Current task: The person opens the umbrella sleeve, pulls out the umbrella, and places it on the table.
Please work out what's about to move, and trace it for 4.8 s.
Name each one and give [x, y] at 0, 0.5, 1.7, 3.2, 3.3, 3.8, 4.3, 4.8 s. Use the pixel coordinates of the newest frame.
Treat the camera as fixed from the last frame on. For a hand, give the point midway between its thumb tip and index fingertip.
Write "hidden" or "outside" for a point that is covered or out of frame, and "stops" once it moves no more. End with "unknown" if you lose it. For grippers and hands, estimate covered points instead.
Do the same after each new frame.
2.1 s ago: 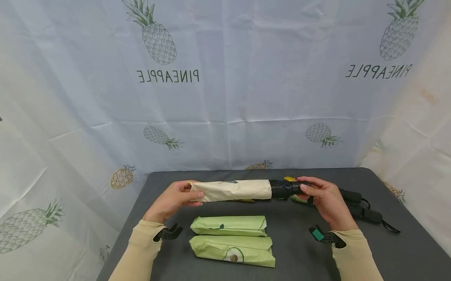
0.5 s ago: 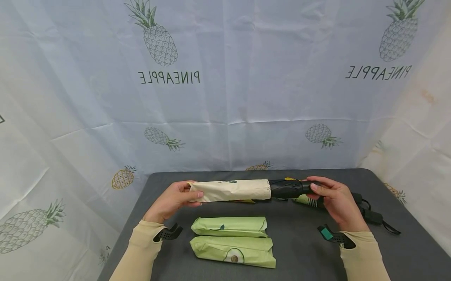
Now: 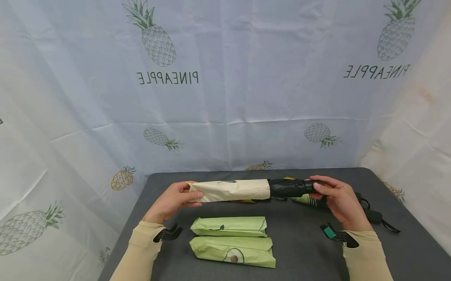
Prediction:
cream umbrella sleeve: [230, 190] [231, 191] [231, 192] [229, 209] stops
black folded umbrella with pale green tip: [288, 188] [290, 188] [296, 191] [343, 215] [343, 216] [342, 220] stops
left hand: [201, 193] [202, 194] [202, 194] [201, 209] [201, 210] [201, 213] [195, 202] [197, 194]
right hand: [314, 182] [317, 182] [329, 184] [391, 215] [391, 216] [385, 226] [372, 208] [280, 191]

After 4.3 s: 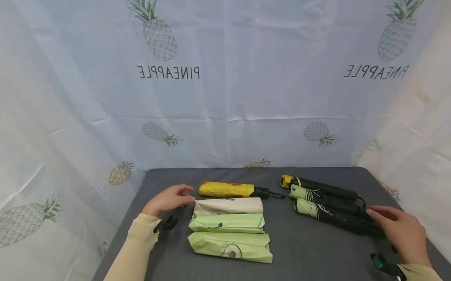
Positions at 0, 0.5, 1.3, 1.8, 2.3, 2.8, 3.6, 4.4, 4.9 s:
yellow umbrella sleeve: [226, 190] [226, 190] [226, 180] [225, 174] [222, 169] [220, 183] [224, 183] [228, 189] [229, 187]
black folded umbrella with light green tip: [261, 192] [261, 192] [259, 192] [260, 187] [262, 188] [268, 196] [270, 199] stops
left hand: [193, 198] [196, 190] [201, 189] [199, 186] [202, 183] [206, 194] stops
right hand: [367, 207] [278, 188] [263, 193] [264, 186] [266, 188] [271, 193] [270, 198] [276, 195] [281, 193]

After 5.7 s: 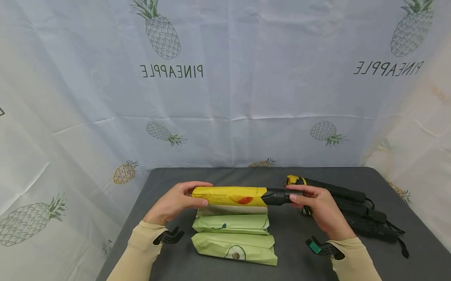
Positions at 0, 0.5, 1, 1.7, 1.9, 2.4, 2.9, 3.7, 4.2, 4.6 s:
right hand: [290, 192] [292, 191] [295, 190] [297, 190] [298, 189] [300, 188] [301, 188] [305, 188] stops

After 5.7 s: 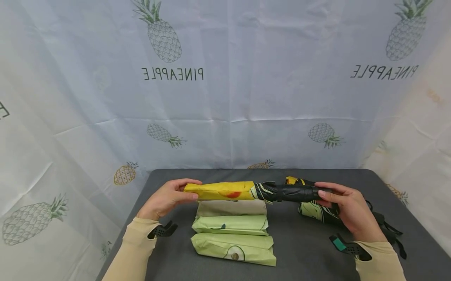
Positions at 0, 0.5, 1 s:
black folded umbrella with light green tip: [286, 192] [307, 200] hidden
left hand: [198, 192] [200, 183] [210, 187]
right hand: [320, 188] [349, 200] unknown

